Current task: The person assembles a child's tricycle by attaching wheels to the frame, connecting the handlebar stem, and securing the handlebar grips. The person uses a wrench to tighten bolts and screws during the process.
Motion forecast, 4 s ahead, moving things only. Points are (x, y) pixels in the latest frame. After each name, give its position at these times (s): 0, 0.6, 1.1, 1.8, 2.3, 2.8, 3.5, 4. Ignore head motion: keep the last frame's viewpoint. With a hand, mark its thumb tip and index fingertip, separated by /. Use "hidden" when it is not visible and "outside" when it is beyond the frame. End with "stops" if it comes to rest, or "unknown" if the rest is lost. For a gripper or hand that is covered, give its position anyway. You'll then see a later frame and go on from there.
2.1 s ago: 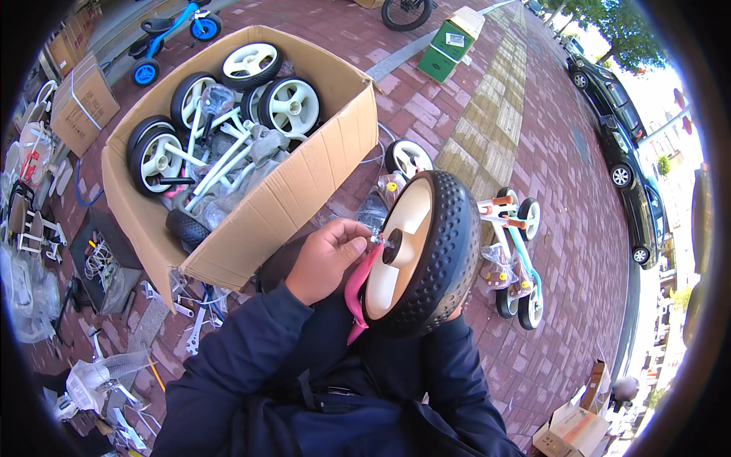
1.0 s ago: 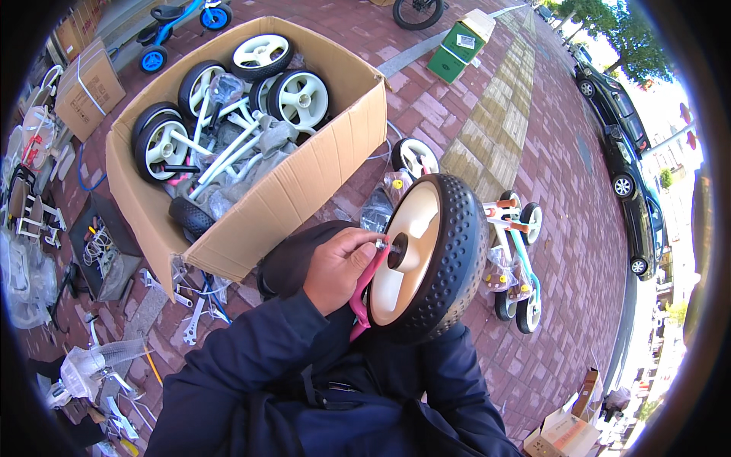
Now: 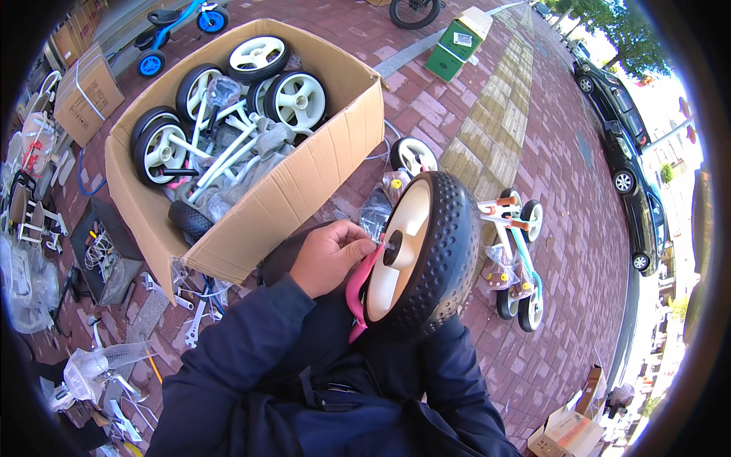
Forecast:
black-tired wheel with pink fork: (416, 258) (413, 256) (370, 195) (366, 142) (360, 202) (341, 230) (341, 206) (338, 210)
left hand: (369, 243)/(368, 241) (355, 229)/(377, 251) (356, 191)/(369, 192) (349, 122)/(380, 141) (340, 191)/(361, 212) (328, 210)/(350, 233) (331, 187)/(355, 214) (329, 199)/(352, 210)
right hand: (444, 261)/(423, 256) (445, 257)/(421, 256) (439, 219)/(434, 209) (415, 184)/(424, 175) (393, 225)/(420, 215) (370, 239)/(396, 242) (423, 211)/(412, 197) (408, 209)/(405, 199)

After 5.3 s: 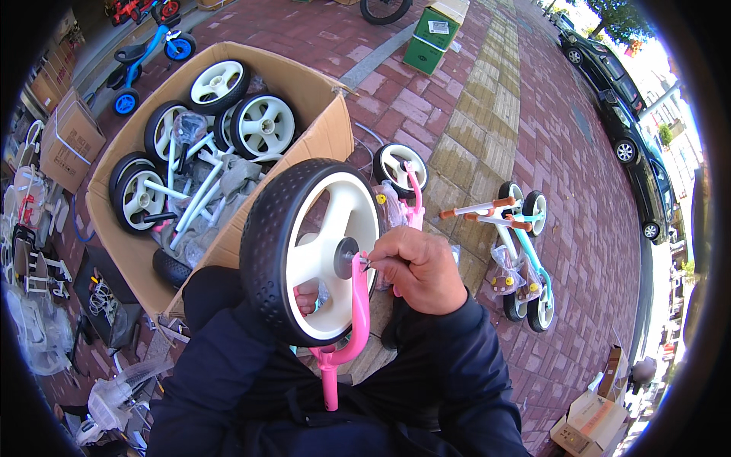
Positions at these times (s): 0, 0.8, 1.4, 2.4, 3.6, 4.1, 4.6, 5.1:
right hand: (380, 263)/(374, 257) (371, 270)/(365, 253) (366, 273)/(364, 249) (391, 249)/(381, 237) (366, 269)/(369, 258) (366, 263)/(371, 257) (373, 272)/(370, 260) (385, 265)/(380, 260)

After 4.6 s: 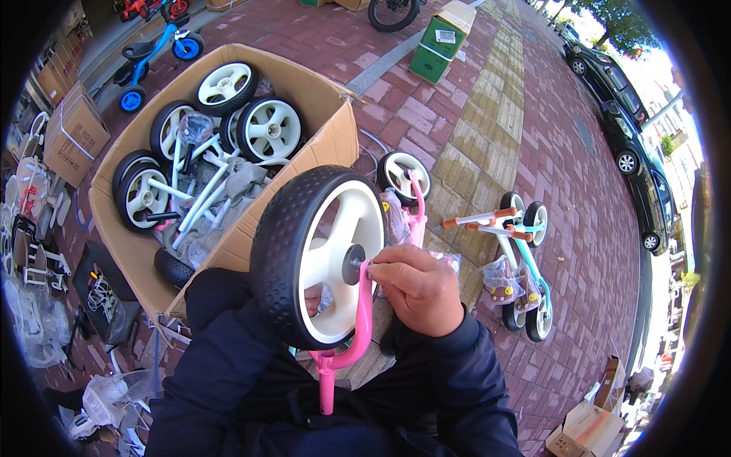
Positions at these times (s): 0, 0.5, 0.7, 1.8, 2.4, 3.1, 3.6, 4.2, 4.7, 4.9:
black-tired wheel with pink fork: (320, 259) (318, 259) (315, 258) (243, 225) (293, 208) (294, 219) (291, 220) (291, 221) (324, 234) (330, 254)
silver wrench: hidden hidden hidden (334, 330) (379, 226) (372, 245) (372, 246) (367, 243) (377, 292) (410, 248)
small axle nut: (370, 267) (372, 266) (368, 263) (322, 237) (348, 206) hidden hidden hidden hidden hidden
left hand: (298, 249)/(328, 264) (299, 251)/(328, 264) (296, 245)/(325, 256) (197, 238)/(217, 239) (275, 204)/(291, 203) (288, 215)/(302, 203) (286, 219)/(299, 204) (286, 225)/(298, 207) (271, 212)/(287, 236) (284, 226)/(292, 257)
right hand: (377, 279)/(375, 267) (389, 272)/(384, 267) (391, 270)/(388, 268) (342, 332)/(343, 330) (387, 251)/(385, 230) (380, 259)/(377, 234) (380, 257)/(378, 229) (380, 256)/(376, 226) (398, 304)/(392, 286) (442, 195)/(435, 200)

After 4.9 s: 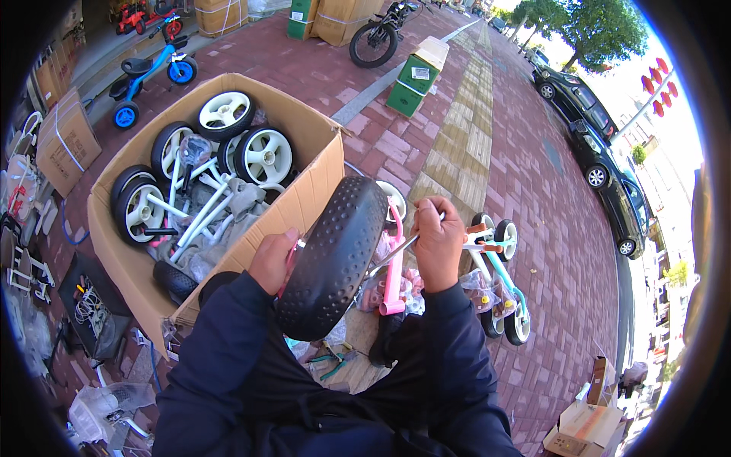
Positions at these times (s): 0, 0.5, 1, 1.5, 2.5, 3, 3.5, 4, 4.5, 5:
black-tired wheel with pink fork: (332, 258) (323, 273) (326, 257) (315, 219) (335, 222) (318, 257) (321, 266) (318, 260) (314, 255) (321, 254)
silver wrench: (400, 248) (374, 292) (361, 280) (360, 312) (353, 298) (375, 271) (378, 280) (370, 274) (370, 271) (386, 263)
left hand: (295, 233)/(298, 262) (318, 280)/(323, 271) (316, 252)/(319, 252) (277, 214)/(292, 233) (280, 208)/(291, 208) (318, 241)/(331, 239) (327, 257)/(337, 252) (324, 255)/(331, 248) (324, 252)/(329, 244) (321, 253)/(322, 238)
right hand: (423, 204)/(417, 210) (366, 300)/(397, 276) (371, 279)/(364, 310) (338, 324)/(360, 324) (355, 300)/(360, 294) (381, 279)/(383, 274) (385, 282)/(387, 267) (373, 278)/(369, 278) (371, 289)/(373, 267) (383, 287)/(386, 270)

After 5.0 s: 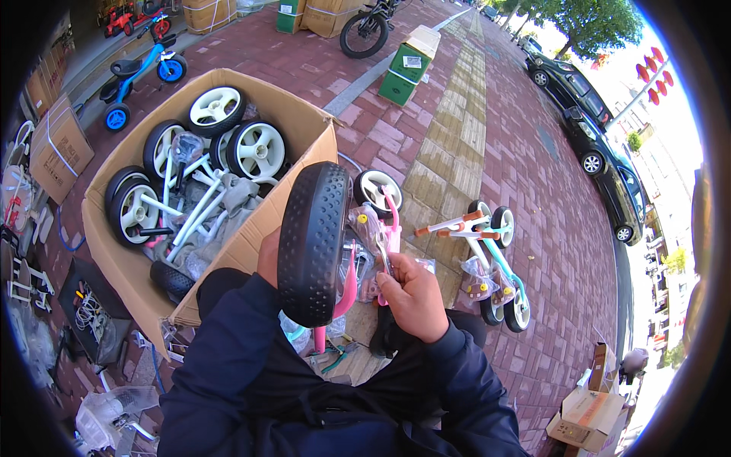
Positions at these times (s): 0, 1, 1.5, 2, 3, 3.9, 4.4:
black-tired wheel with pink fork: (316, 247) (311, 245) (314, 251) (330, 274) (322, 262) (296, 218) (343, 267)
silver wrench: (383, 254) (380, 278) (372, 284) (382, 282) (363, 278) (350, 318) (357, 336)
left hand: (316, 246)/(317, 231) (318, 244)/(317, 231) (323, 256)/(324, 242) (332, 273)/(339, 263) (329, 267)/(335, 254) (247, 197)/(284, 188) (340, 316)/(345, 293)
right hand: (380, 278)/(383, 261) (377, 314)/(366, 283) (372, 309)/(367, 305) (388, 254)/(408, 247) (364, 287)/(364, 300) (333, 336)/(341, 327) (346, 337)/(352, 349)

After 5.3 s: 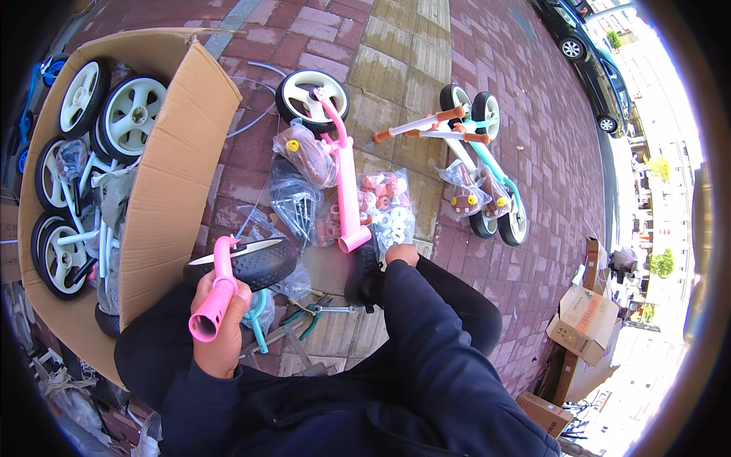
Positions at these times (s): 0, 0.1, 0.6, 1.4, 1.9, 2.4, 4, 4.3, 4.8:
black-tired wheel with pink fork: (240, 270) (247, 266) (270, 282) (274, 309) (269, 304) (261, 301) (276, 302) (264, 298) (284, 303)
pink bike frame with rear wheel and seat: (340, 160) (340, 160) (340, 160) (340, 160) (340, 160) (340, 160) (341, 154) (342, 147) (345, 177)
white plastic ring: hidden hidden hidden (303, 307) (318, 277) (296, 293) (275, 294) (268, 285) (300, 275)
white plastic ring: hidden hidden hidden (311, 297) (343, 236) (317, 276) hidden hidden (376, 245)
left hand: (245, 291)/(237, 275) (248, 294)/(241, 281) (277, 303)/(271, 292) (310, 303)/(302, 292) (299, 296)/(288, 278) (302, 297)/(290, 278) (290, 304)/(290, 287) (287, 290)/(285, 279) (318, 281)/(310, 273)
right hand: (391, 246)/(393, 252) (397, 242)/(399, 247) (391, 239)/(394, 233) (311, 319)/(299, 283) (313, 248)/(315, 226) (294, 297)/(295, 271) (341, 244)/(359, 227) (348, 234)/(363, 229) (370, 200)/(348, 220)

